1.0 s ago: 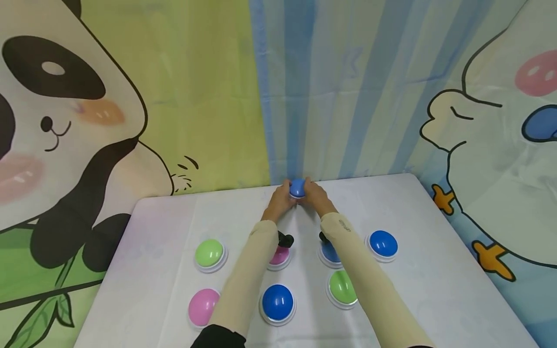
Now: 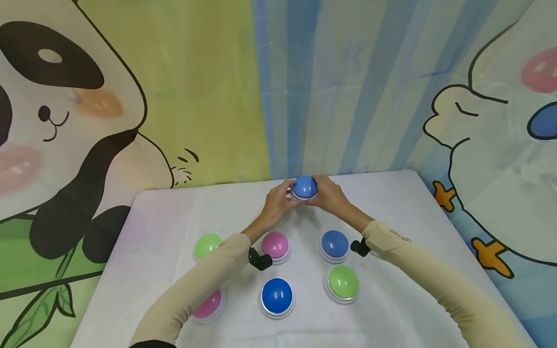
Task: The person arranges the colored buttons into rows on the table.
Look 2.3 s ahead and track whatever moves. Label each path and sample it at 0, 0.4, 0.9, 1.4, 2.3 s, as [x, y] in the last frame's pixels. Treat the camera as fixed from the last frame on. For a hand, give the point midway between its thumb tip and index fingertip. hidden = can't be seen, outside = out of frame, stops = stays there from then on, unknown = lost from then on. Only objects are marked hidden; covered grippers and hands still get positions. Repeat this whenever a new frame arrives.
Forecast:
light blue round button: [305, 188] [312, 224] [322, 264] [361, 274] [403, 284]
left hand: [298, 192] [304, 229] [316, 271] [357, 281] [400, 287]
right hand: [305, 192] [313, 227] [324, 269] [361, 281] unknown

